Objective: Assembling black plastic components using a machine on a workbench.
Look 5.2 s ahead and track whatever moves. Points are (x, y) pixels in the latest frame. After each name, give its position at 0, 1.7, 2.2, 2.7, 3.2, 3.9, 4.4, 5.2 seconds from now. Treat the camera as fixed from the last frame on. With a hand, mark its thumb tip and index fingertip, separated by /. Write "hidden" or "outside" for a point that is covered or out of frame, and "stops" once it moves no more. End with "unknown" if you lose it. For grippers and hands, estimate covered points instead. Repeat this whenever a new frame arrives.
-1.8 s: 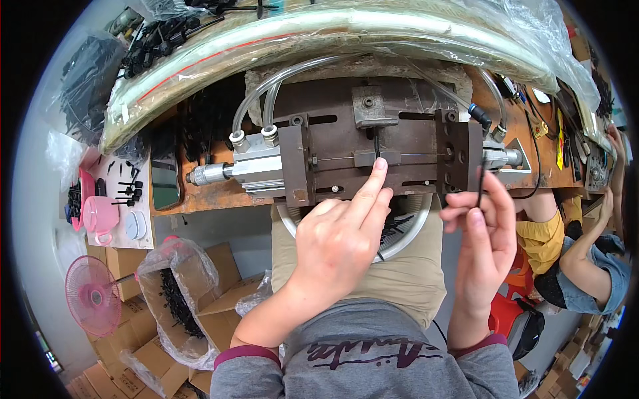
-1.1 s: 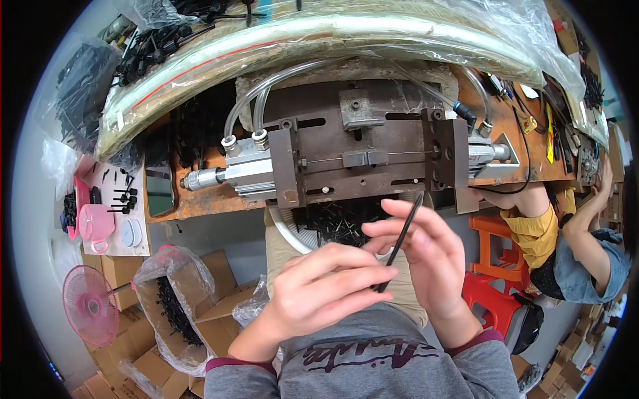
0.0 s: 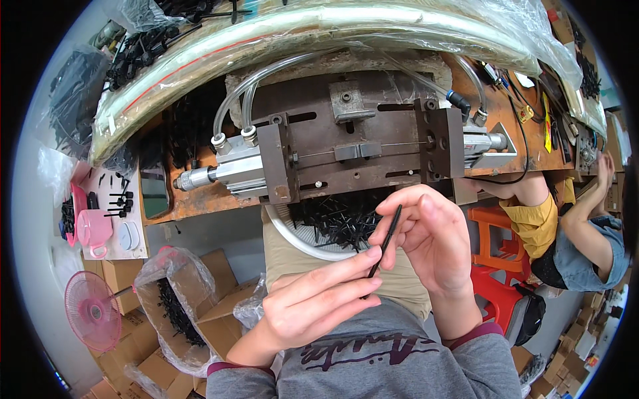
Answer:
black plastic stem component: hidden hidden hidden hidden outside (217, 25) (312, 146) (355, 148)
right hand: (422, 198)/(384, 206) (393, 216)/(381, 211) (392, 225)/(380, 218) (404, 213)/(394, 203) (404, 221)/(397, 210) outside outside outside

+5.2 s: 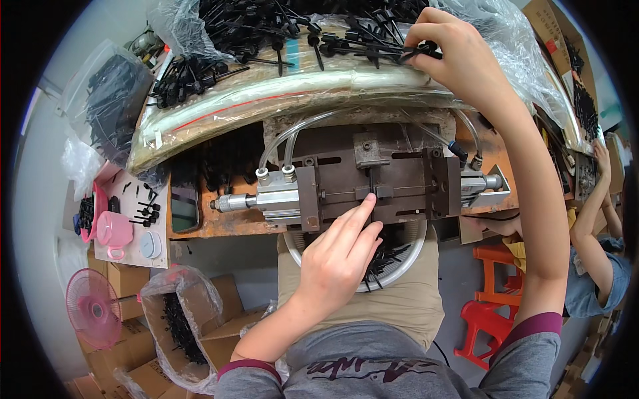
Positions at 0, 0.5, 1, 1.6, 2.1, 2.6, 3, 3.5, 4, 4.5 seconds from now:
black plastic stem component: (371, 190) (373, 190) (374, 188) (374, 189) (375, 203) hidden hidden hidden hidden hidden
bunch of black plastic stem components: (419, 51) (463, 27) (499, 41) (458, 209) (432, 235) (425, 234) (430, 250) (426, 247) (435, 241) (430, 249)
left hand: (375, 242)/(374, 227) (380, 236)/(379, 223) (377, 239)/(376, 224) (378, 239)/(377, 224) (407, 282)/(411, 257) (379, 247)/(377, 232) (379, 240)/(377, 224) (400, 289)/(400, 259) (396, 307)/(405, 284) (392, 307)/(396, 287)
right hand: (414, 50)/(416, 39) (459, 17)/(462, 22) (510, 30)/(501, 25) (443, 194)/(452, 196) (408, 231)/(427, 238) (425, 236)/(425, 216) (428, 252)/(427, 234) (415, 248)/(424, 241) (429, 227)/(413, 227) (422, 237)/(414, 239)

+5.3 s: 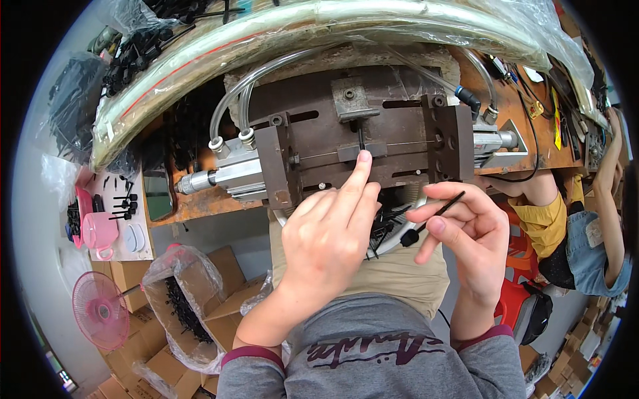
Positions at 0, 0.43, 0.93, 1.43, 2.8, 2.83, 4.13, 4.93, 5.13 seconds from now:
bunch of black plastic stem components: (432, 219) (428, 224) (418, 212) (364, 144) hidden hidden hidden hidden hidden
black plastic stem component: (361, 147) (362, 146) (370, 182) hidden hidden hidden hidden hidden hidden
black plastic stem component: hidden hidden hidden hidden (373, 145) (374, 144) (360, 152) (362, 144) (361, 143)
left hand: (370, 209)/(369, 191) (368, 207)/(368, 190) (393, 271)/(406, 253) (360, 210)/(363, 192) (379, 272)/(382, 256) (379, 274)/(382, 258) (370, 214)/(371, 196) (366, 207)/(366, 191) (366, 207)/(366, 192)
right hand: (431, 222)/(427, 188) (419, 223)/(420, 189) (407, 209)/(410, 171) outside (376, 156)/(379, 136) (371, 152)/(375, 136) outside unknown

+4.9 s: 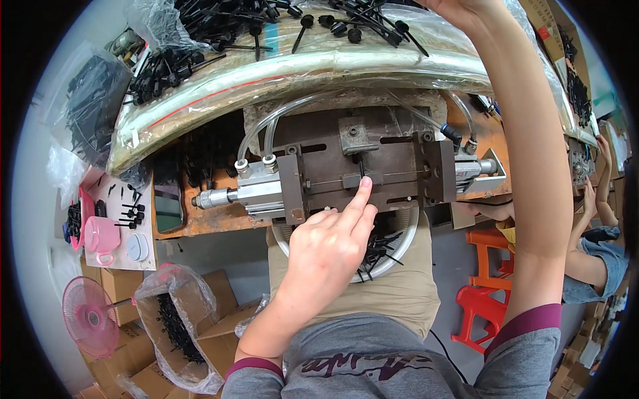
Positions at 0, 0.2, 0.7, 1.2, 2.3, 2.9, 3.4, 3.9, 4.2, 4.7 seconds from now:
black plastic stem component: (362, 174) (362, 173) (371, 206) hidden hidden hidden hidden hidden hidden hidden
bunch of black plastic stem components: (383, 10) (406, 7) (471, 8) (400, 218) (440, 241) (422, 246) (448, 242) (437, 240) (423, 243) (429, 222)
black plastic stem component: hidden hidden hidden (381, 209) (363, 176) (366, 193) hidden hidden hidden hidden
black plastic stem component: hidden hidden hidden hidden hidden (401, 238) (364, 181) (363, 176) (365, 192) hidden
black plastic stem component: hidden hidden hidden hidden hidden hidden hidden hidden (409, 233) (362, 183)
left hand: (364, 229)/(365, 215) (364, 229)/(365, 215) (377, 265)/(379, 238) (383, 268)/(371, 224) (364, 231)/(366, 214) (391, 277)/(395, 251) (369, 233)/(369, 217) (370, 230)/(368, 213) (396, 269)/(394, 243) (364, 242)/(373, 220)
right hand: outside outside outside (381, 219)/(379, 183) (410, 228)/(426, 212) (404, 239)/(405, 219) (431, 227)/(444, 223) (418, 232)/(432, 229) (406, 245)/(414, 228) (410, 236)/(408, 211)

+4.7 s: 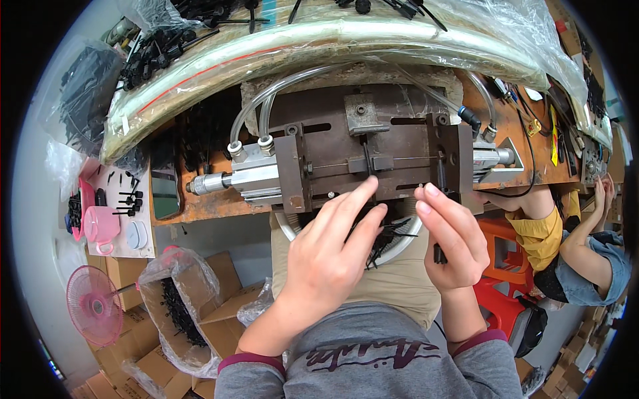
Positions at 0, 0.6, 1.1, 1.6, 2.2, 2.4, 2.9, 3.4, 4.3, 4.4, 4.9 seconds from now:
bunch of black plastic stem components: (440, 211) (449, 204) (403, 184) (371, 157) (378, 173) hidden hidden hidden hidden hidden hidden
black plastic stem component: (368, 168) (371, 160) (371, 216) hidden hidden hidden hidden hidden hidden hidden hidden
left hand: (370, 231)/(380, 209) (369, 221)/(373, 201) (366, 247)/(377, 233) (370, 273)/(373, 266) (294, 226)/(270, 211) (298, 227)/(269, 209) (308, 243)/(283, 221) outside outside outside (312, 387)/outside
right hand: (419, 227)/(419, 200) (405, 246)/(439, 205) (394, 222)/(404, 205) (375, 214)/(376, 203) (403, 239)/(395, 217) (377, 245)/(364, 210) (358, 212)/(362, 176) (369, 254)/(368, 227) (351, 266)/(345, 251) (350, 266)/(344, 252) (351, 278)/(338, 267)

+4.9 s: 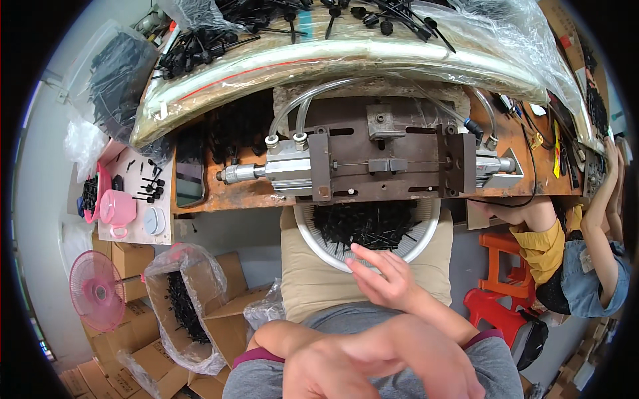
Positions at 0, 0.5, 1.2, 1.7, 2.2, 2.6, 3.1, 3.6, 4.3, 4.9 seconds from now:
black plastic stem component: hidden hidden hidden hidden hidden (431, 10) (443, 32) (449, 96) (378, 215) (392, 242)
left hand: (333, 352)/(391, 375) outside (357, 253)/(335, 238) (337, 217)/(359, 209) (338, 228)/(359, 220) (283, 245)/(360, 212) (254, 227)/(293, 268) (238, 203)/(255, 230) (329, 250)/(319, 213) (384, 292)/(384, 266)
right hand: (362, 274)/(352, 261) (455, 80)/(461, 52) (422, 20)/(422, 8) outside outside outside (454, 71)/(447, 37) (449, 130)/(448, 100) (396, 227)/(390, 211) (407, 213)/(394, 212)

